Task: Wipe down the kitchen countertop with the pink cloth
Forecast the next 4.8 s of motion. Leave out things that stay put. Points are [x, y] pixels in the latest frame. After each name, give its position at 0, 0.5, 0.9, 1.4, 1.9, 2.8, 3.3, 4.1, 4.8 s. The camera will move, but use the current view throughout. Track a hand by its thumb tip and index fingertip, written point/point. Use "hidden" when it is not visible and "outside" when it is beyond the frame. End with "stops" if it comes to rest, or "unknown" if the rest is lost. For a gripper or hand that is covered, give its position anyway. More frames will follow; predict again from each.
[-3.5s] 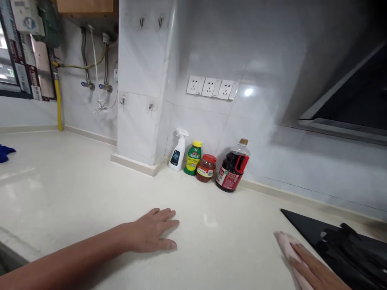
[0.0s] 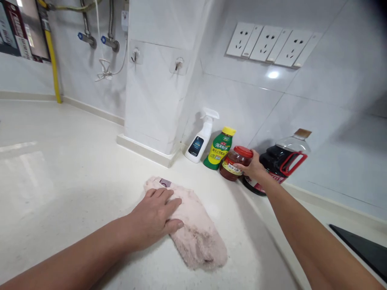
pink cloth: [189, 223] [191, 227] [184, 213] [254, 214] [247, 214] [176, 212] [199, 224] [306, 241] [235, 251]
left hand: [180, 223]/[182, 205] [179, 201]/[178, 183] [173, 185]/[173, 177] [176, 212]/[175, 204] [177, 217]/[177, 208] [177, 196]/[177, 187] [181, 220]/[184, 204] [179, 223]/[181, 211] [182, 206]/[178, 201]

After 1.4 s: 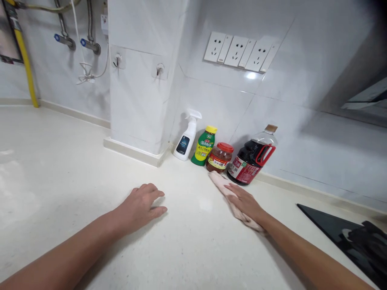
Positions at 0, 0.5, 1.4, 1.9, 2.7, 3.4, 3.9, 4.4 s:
pink cloth: [236, 203] [230, 204] [164, 207] [186, 215] [278, 221] [218, 235] [275, 253] [327, 270]
left hand: [164, 207]/[164, 200] [166, 211]/[166, 204] [164, 192]/[164, 184] [169, 213]/[172, 200] [168, 217]/[169, 207] [169, 201]/[167, 197] [170, 204]/[167, 199] [171, 209]/[168, 202]
right hand: [229, 194]/[225, 187] [223, 197]/[219, 188] [148, 202]/[140, 190] [182, 214]/[171, 202] [270, 210]/[263, 204] [218, 238]/[205, 221] unknown

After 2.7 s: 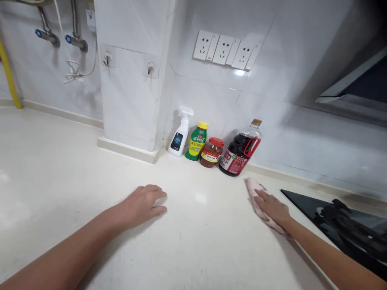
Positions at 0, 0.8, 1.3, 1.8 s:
pink cloth: [264, 205] [211, 220] [261, 232] [303, 242]
left hand: [165, 208]/[167, 199] [166, 193]/[164, 191] [167, 196]/[164, 192] [169, 201]/[165, 196]
right hand: [257, 197]/[252, 192] [211, 223]/[200, 210] unknown

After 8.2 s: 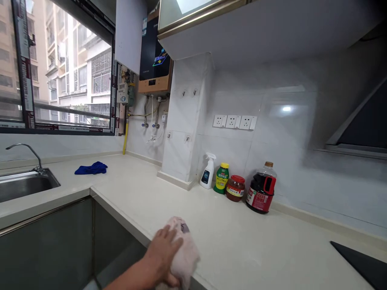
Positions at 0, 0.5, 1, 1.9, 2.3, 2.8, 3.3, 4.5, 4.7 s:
pink cloth: [182, 250] [211, 241] [236, 233] [225, 216] hidden hidden hidden outside outside
white spray bottle: [207, 172] [207, 172] [207, 172] [188, 176] [178, 178] [165, 171] stops

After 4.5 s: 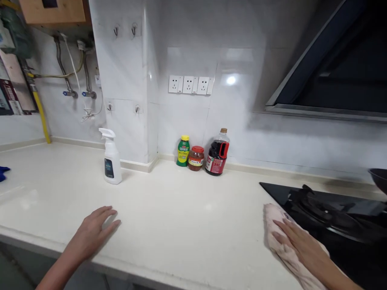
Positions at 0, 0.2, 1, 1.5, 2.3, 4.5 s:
pink cloth: [290, 246] [276, 251] outside outside hidden [226, 289]
left hand: [118, 221]/[116, 214] [119, 221]/[117, 215] [113, 214]/[114, 213] [117, 220]/[115, 214] [117, 219]/[116, 215] [112, 221]/[114, 221]

